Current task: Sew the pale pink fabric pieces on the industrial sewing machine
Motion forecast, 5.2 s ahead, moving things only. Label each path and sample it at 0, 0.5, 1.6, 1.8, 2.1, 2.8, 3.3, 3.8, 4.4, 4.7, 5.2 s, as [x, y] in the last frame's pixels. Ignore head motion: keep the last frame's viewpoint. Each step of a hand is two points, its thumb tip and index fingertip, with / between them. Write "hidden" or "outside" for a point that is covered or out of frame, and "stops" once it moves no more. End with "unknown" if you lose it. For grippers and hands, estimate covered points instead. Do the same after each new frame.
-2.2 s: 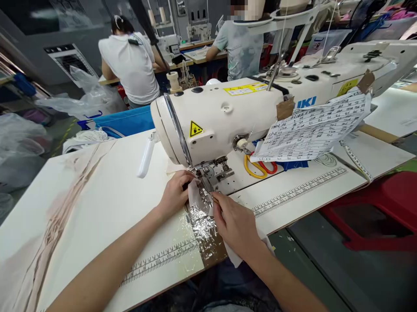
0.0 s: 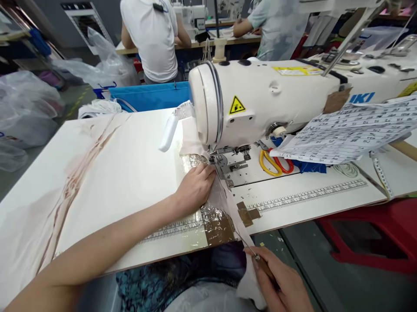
pale pink fabric piece: [228, 206] [231, 213] [230, 217] [228, 219] [226, 219] [219, 214] [216, 211] [201, 215] [210, 198] stops
wooden-handled awl: [261, 262] [260, 267] [254, 230] [251, 226] [247, 217] [236, 200] [235, 196] [215, 216] [224, 186] stops
left hand: [211, 180]/[218, 176] [209, 186]/[218, 176] [208, 173]/[214, 171] [207, 175]/[215, 173] [204, 172]/[213, 168] [208, 179]/[215, 177] [206, 178]/[213, 169] [212, 172]/[211, 173] [205, 166]/[209, 169] stops
right hand: [259, 266]/[245, 252] [247, 265]/[239, 260] [242, 229]/[236, 224] [239, 226]/[234, 222] [236, 216]/[231, 211] [227, 200]/[222, 199] [227, 196]/[222, 194] [212, 220]/[199, 209] [227, 191]/[221, 183] stops

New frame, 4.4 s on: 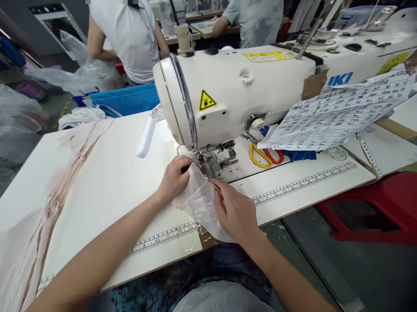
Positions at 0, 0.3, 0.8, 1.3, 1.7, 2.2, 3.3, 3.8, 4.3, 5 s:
pale pink fabric piece: [201, 199] [200, 197] [200, 197] [200, 197] [200, 196] [201, 198] [203, 206] [211, 216] stops
wooden-handled awl: [214, 185] [214, 185] [214, 183] [213, 182] [214, 182] [213, 182] [217, 188] [234, 233] [235, 233] [230, 221]
left hand: [193, 166]/[199, 169] [194, 166]/[199, 169] [193, 167]/[198, 169] [194, 167]/[199, 170] [193, 167]/[197, 169] [197, 168]/[198, 168] [197, 169]/[205, 172] [200, 181]/[207, 175] [200, 187]/[209, 174] [206, 194]/[208, 175]
right hand: [217, 190]/[211, 182] [218, 189]/[212, 182] [217, 189]/[212, 181] [216, 187]/[211, 179] [217, 187]/[212, 179] [217, 188]/[212, 179] [221, 192]/[216, 184] [238, 237]/[226, 227] [234, 235]/[225, 223] [230, 225]/[224, 216]

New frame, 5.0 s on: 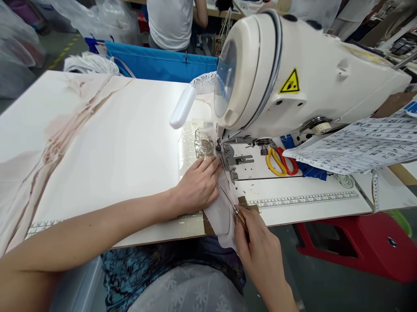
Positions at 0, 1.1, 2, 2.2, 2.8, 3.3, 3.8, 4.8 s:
pale pink fabric piece: [221, 206] [211, 191] [208, 170] [203, 155] [202, 150] [200, 148] [199, 143] [195, 141]
wooden-handled awl: [240, 216] [232, 198] [240, 213] [250, 212] [254, 213] [255, 213] [251, 208] [222, 186]
left hand: [219, 184]/[223, 166] [216, 177]/[217, 164] [218, 182]/[222, 168] [224, 185]/[222, 169] [218, 184]/[222, 169] [221, 187]/[222, 168] [218, 179]/[220, 161] [216, 172]/[217, 163]
right hand: [240, 219]/[233, 210] [232, 201]/[226, 192] [237, 215]/[232, 204] [245, 214]/[240, 203] [248, 213]/[244, 203] [247, 213]/[244, 203] [244, 206]/[247, 191] [219, 186]/[216, 178]

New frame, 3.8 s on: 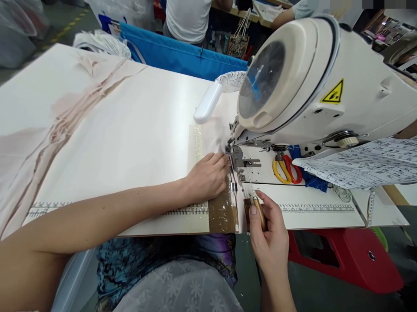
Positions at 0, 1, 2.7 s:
pale pink fabric piece: [214, 140] [213, 139] [223, 107]
wooden-handled awl: [258, 211] [231, 186] hidden
left hand: [227, 178]/[229, 162] [225, 172]/[226, 163] [32, 187]/[59, 185]
right hand: [252, 208]/[254, 194] [229, 186]/[225, 177] unknown

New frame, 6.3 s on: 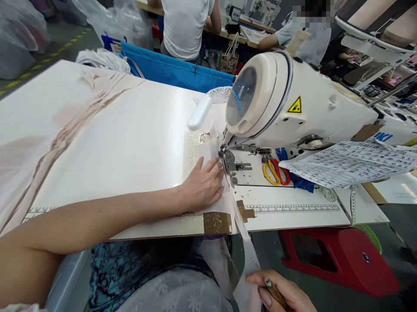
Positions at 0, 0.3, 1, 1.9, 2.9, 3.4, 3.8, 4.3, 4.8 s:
pale pink fabric piece: [231, 206] [230, 201] [230, 197] [225, 200] [223, 203] [229, 206] [227, 213] [226, 195] [221, 186]
wooden-handled awl: hidden [266, 272] [252, 240] [244, 242] [241, 243] [250, 256] [245, 225] [239, 194] [232, 181]
left hand: [224, 187]/[223, 172] [224, 187]/[222, 171] [220, 178]/[222, 169] [219, 171]/[218, 166] [222, 181]/[221, 172] [220, 176]/[220, 167] [217, 163]/[219, 165] [224, 159]/[219, 162] [224, 159]/[220, 161]

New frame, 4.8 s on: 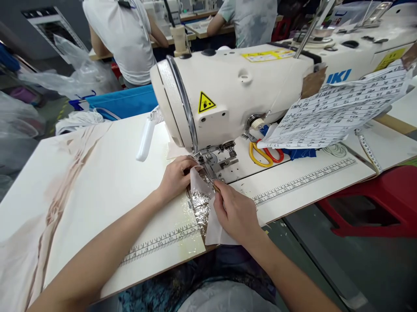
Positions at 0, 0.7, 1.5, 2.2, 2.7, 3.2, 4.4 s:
pale pink fabric piece: [207, 195] [207, 193] [208, 201] [223, 213] [226, 215] [226, 226] [222, 219]
wooden-handled awl: [215, 186] [214, 184] [213, 182] [259, 269] [261, 267] [251, 249] [237, 214]
left hand: [200, 167]/[199, 171] [200, 167]/[199, 169] [199, 168]/[201, 170] [202, 182]/[206, 174] [202, 187]/[207, 175] [198, 184]/[205, 172] [196, 177]/[206, 174]
right hand: [218, 192]/[211, 181] [218, 190]/[211, 180] [216, 188]/[212, 179] [256, 269]/[241, 258] [254, 269]/[241, 259] [245, 254]/[233, 250] [234, 216]/[224, 209]

